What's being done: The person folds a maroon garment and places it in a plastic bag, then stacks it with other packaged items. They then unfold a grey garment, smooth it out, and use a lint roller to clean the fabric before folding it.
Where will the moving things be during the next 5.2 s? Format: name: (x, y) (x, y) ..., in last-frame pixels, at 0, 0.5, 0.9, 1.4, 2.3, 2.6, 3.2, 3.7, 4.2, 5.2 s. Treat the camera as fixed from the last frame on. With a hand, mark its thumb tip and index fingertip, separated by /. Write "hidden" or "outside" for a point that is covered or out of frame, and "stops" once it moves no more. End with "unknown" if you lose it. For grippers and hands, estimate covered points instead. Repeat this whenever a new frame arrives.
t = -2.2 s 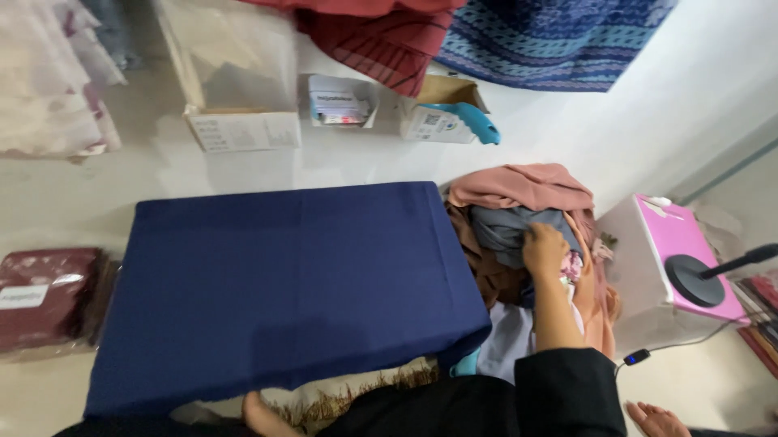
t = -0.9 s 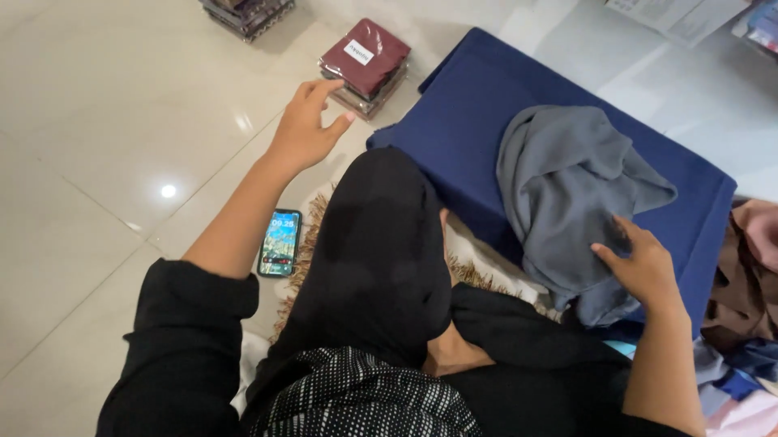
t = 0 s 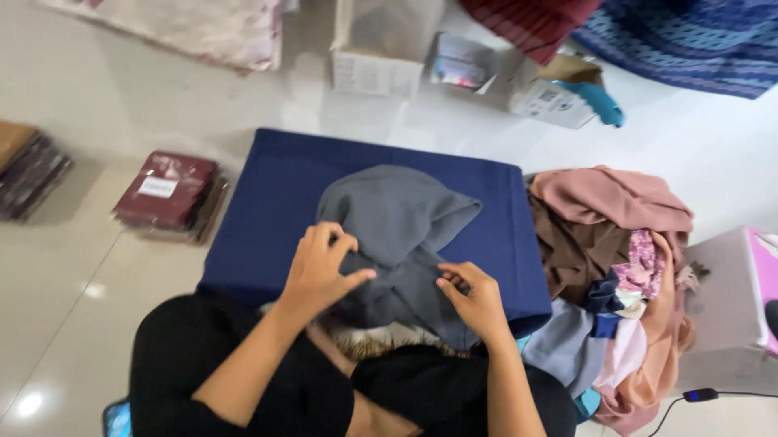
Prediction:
grey garment: (395, 245) (354, 238) (374, 236) (381, 251) (386, 261) (388, 286) (282, 283) (388, 332) (409, 317) (452, 364)
left hand: (370, 276)/(357, 251) (248, 187)/(231, 170) (355, 263)/(352, 227) (360, 275)/(368, 250) (309, 248)/(326, 232) (229, 206)/(236, 186) (213, 19)/(208, 18) (366, 199)/(376, 168) (350, 320)/(328, 286) (172, 237)/(209, 179)
right hand: (438, 283)/(436, 269) (445, 279)/(453, 260) (463, 274)/(460, 273) (468, 282)/(468, 275) (478, 299)/(467, 290) (563, 317)/(554, 310) outside (534, 407)/(521, 407) (525, 344)/(522, 352) (727, 308)/(729, 283)

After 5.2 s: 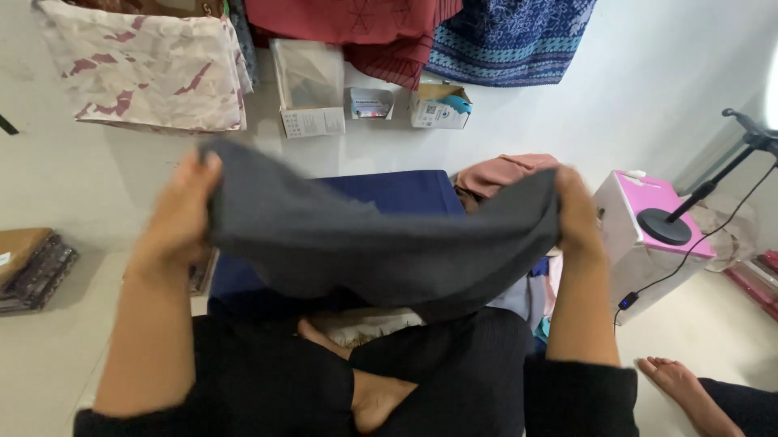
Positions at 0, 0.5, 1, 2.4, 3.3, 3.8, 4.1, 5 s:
grey garment: (377, 252) (350, 334) (355, 379) (352, 336) (333, 273) (327, 293) (349, 298) (351, 309)
left hand: (215, 159)/(225, 148) (217, 293)/(224, 289) (265, 302)/(260, 305) (320, 233)/(321, 242) (296, 229)/(297, 225) (266, 236)/(260, 218) (175, 265)/(169, 248) (198, 402)/(161, 404)
right hand: (550, 202)/(548, 188) (520, 380)/(529, 369) (382, 304)/(388, 282) (404, 282)/(404, 274) (385, 222)/(385, 216) (376, 220)/(377, 216) (378, 212)/(381, 207) (380, 218)/(384, 212)

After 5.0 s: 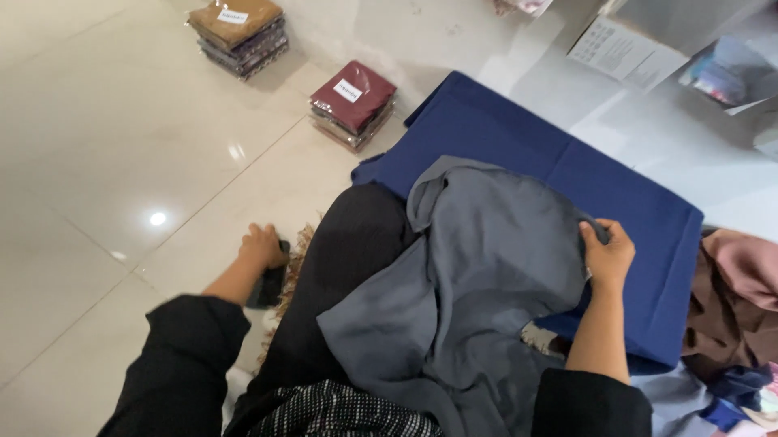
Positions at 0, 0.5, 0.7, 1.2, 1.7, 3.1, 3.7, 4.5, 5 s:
grey garment: (468, 291) (475, 296) (518, 318) (747, 324) (606, 229) (605, 208) (601, 211) hidden hidden
left hand: (292, 255)/(268, 234) (409, 157)/(411, 129) (511, 231)/(532, 177) (485, 175)/(496, 168) (448, 120)/(439, 120) (440, 130)/(425, 126) (446, 127)/(438, 122) outside unknown
right hand: (582, 227)/(593, 225) (595, 221)/(608, 217) (601, 236)/(616, 229) outside (677, 252)/(685, 252) (659, 268)/(684, 260) (678, 274)/(684, 269) outside unknown

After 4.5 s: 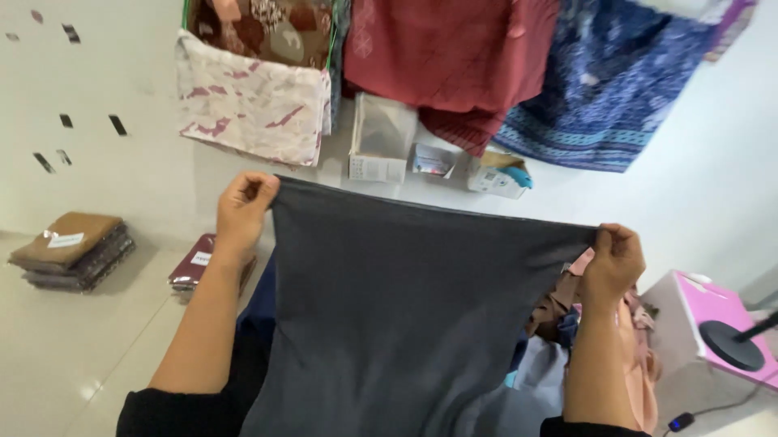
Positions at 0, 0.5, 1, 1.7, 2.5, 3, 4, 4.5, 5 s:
grey garment: (401, 310) (456, 430) (390, 261) (382, 232) (389, 239) stops
blue lint roller: (515, 175) (515, 175) (515, 175) (515, 175) (515, 175) (515, 175) (413, 268) (426, 305) (451, 271)
left hand: (274, 184)/(273, 185) (214, 120)/(198, 134) (297, 204)/(284, 206) (314, 237)/(300, 224) (337, 266)/(324, 253) stops
right hand: (603, 234)/(602, 230) (748, 209)/(736, 203) (530, 242)/(530, 240) (470, 257)/(479, 251) (456, 275)/(468, 267) (519, 190)/(517, 202) (416, 289)/(420, 274) (437, 337)/(435, 316) (456, 293)/(458, 279)

